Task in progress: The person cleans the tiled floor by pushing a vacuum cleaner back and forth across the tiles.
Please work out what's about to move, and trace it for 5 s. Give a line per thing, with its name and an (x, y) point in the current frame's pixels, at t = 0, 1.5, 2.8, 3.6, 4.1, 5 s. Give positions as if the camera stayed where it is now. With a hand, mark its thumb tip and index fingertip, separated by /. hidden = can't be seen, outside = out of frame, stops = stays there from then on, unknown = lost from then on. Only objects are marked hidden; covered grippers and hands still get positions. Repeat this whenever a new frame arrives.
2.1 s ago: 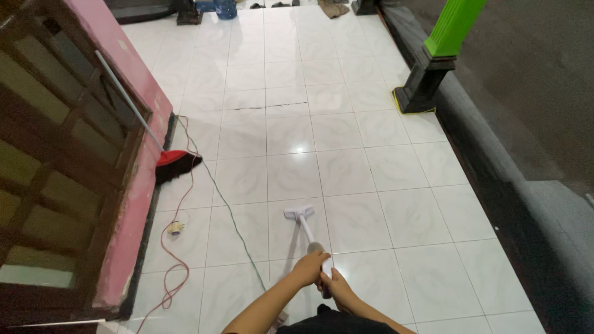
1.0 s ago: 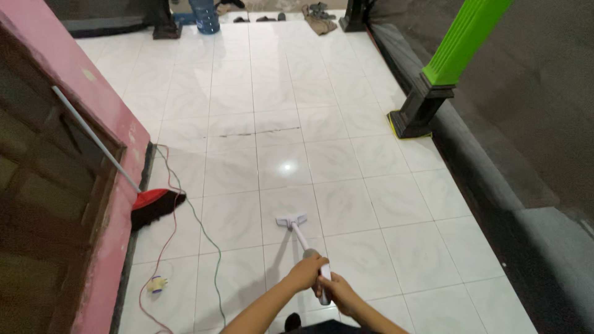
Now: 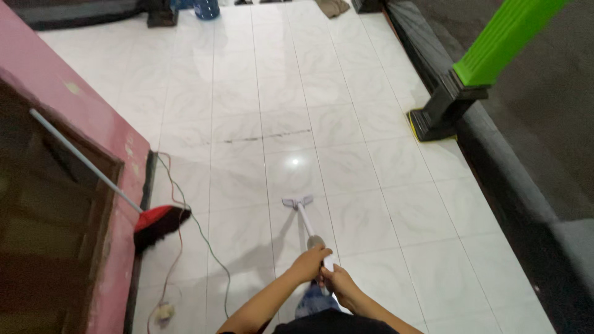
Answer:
white stick vacuum cleaner: (314, 239) (296, 144) (285, 92) (289, 68) (283, 52) (277, 27)
left hand: (324, 262)/(330, 252) (304, 159)/(310, 151) (291, 108)/(297, 101) (293, 82)/(298, 77) (286, 61)/(292, 57) (279, 33)/(286, 30)
right hand: (322, 268)/(321, 271) (302, 158)/(302, 164) (288, 103)/(287, 108) (289, 79)/(288, 81) (285, 61)/(284, 65) (280, 38)/(281, 41)

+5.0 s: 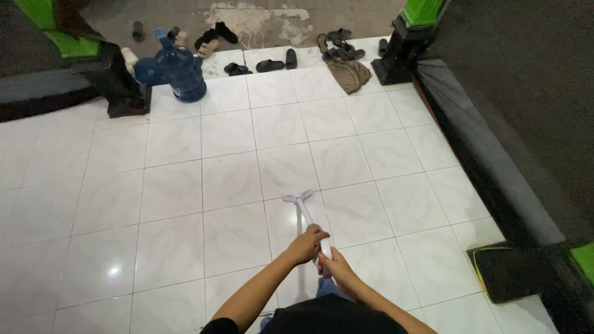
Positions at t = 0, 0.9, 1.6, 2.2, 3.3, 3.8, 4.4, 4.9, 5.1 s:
white stick vacuum cleaner: (313, 228) (304, 158) (301, 142) (288, 109) (281, 81) (278, 54) (282, 46) (288, 47) (290, 54)
left hand: (318, 244)/(328, 236) (310, 173)/(317, 166) (307, 156)/(313, 149) (295, 121)/(301, 117) (287, 91)/(293, 85) (282, 70)/(289, 58) (288, 54)/(293, 50) (285, 55)/(295, 52) (284, 60)/(296, 60)
right hand: (320, 253)/(320, 255) (311, 179)/(309, 180) (307, 163)/(307, 165) (295, 123)/(294, 126) (287, 100)/(286, 101) (285, 72)/(283, 74) (286, 65)/(286, 67) (285, 64)/(287, 67) (284, 70)/(287, 75)

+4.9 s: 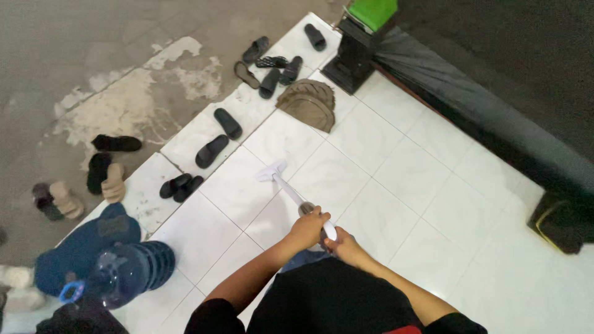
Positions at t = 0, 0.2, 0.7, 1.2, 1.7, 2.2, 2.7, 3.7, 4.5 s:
white stick vacuum cleaner: (304, 207) (317, 217) (361, 260) (377, 317) (378, 288) (399, 235) (411, 218) (455, 173) (477, 131)
left hand: (321, 233)/(327, 218) (326, 244)/(341, 230) (363, 290)/(379, 286) outside (362, 315)/(380, 316) (387, 257)/(404, 257) (398, 244)/(412, 242) (447, 194)/(461, 193) (469, 144)/(481, 149)
right hand: (326, 240)/(326, 238) (333, 252)/(335, 250) (361, 301)/(363, 302) outside (357, 322)/(355, 322) (384, 260)/(382, 260) (393, 244)/(392, 242) (445, 198)/(439, 197) (463, 151)/(458, 153)

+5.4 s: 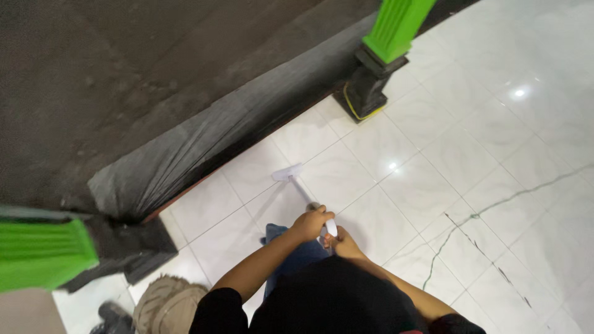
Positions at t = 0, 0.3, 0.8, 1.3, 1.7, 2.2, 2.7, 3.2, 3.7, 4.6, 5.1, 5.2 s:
white stick vacuum cleaner: (312, 205) (326, 209) (332, 205) (335, 215) (321, 231) (303, 212) (312, 197) (356, 168) (375, 155) (421, 105) (434, 93) (438, 89)
left hand: (327, 223)/(333, 219) (341, 230)/(348, 224) (335, 227)/(348, 225) (331, 234)/(344, 239) (309, 258)/(321, 259) (288, 231)/(297, 235) (298, 207)/(310, 214) (342, 180)/(357, 182) (363, 171)/(378, 171) (410, 117)/(425, 116) (420, 106)/(436, 104) (427, 102)/(442, 100)
right hand: (325, 233)/(324, 233) (339, 239)/(338, 239) (334, 238)/(334, 242) (326, 244)/(326, 247) (307, 261)/(302, 265) (281, 231)/(279, 232) (288, 221)/(289, 220) (336, 191)/(336, 197) (357, 176)/(357, 179) (405, 122)/(402, 128) (417, 110)/(413, 114) (421, 106)/(418, 110)

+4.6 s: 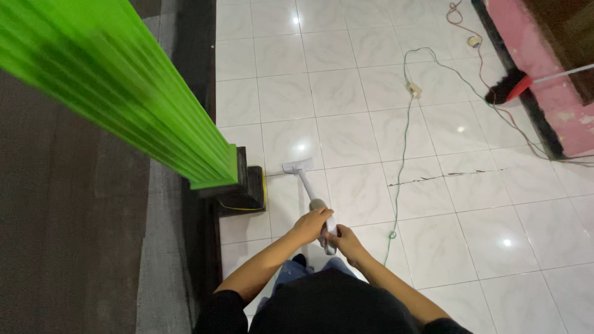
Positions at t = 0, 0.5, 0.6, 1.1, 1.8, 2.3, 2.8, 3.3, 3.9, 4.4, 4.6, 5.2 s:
white stick vacuum cleaner: (316, 204) (310, 182) (309, 175) (301, 124) (298, 87) (292, 62) (280, 33) (279, 19) outside outside outside outside
left hand: (324, 227)/(331, 211) (318, 207)/(325, 191) (319, 200)/(325, 184) (306, 143)/(313, 133) (304, 107)/(309, 95) (299, 76)/(305, 67) (285, 44)/(293, 39) (283, 27)/(290, 24) outside outside outside outside
right hand: (326, 234)/(328, 235) (318, 211)/(318, 213) (318, 205)/(317, 205) (309, 152)/(307, 149) (303, 108)/(304, 108) (301, 81)/(301, 82) (286, 52)/(286, 53) (284, 38)/(285, 40) (284, 1)/(284, 3) outside outside outside

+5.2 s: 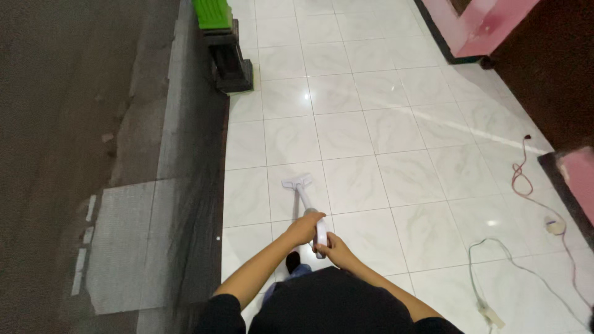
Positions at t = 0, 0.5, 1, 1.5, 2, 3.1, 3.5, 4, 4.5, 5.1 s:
white stick vacuum cleaner: (310, 212) (303, 183) (301, 167) (299, 123) (302, 101) (295, 61) (288, 42) (287, 37) (286, 16) outside
left hand: (313, 225)/(323, 215) (309, 198)/(318, 189) (306, 179)/(315, 173) (303, 135)/(311, 130) (309, 111)/(314, 104) (300, 68)/(306, 66) (295, 54)/(299, 51) (293, 48)/(299, 41) (289, 28)/(295, 22) (289, 7)/outside
right hand: (316, 244)/(316, 241) (310, 214)/(311, 209) (308, 197)/(307, 194) (304, 152)/(305, 151) (309, 128)/(308, 126) (298, 81)/(299, 83) (292, 56)/(293, 61) (292, 51)/(293, 56) (287, 31)/(289, 35) (288, 6)/(289, 10)

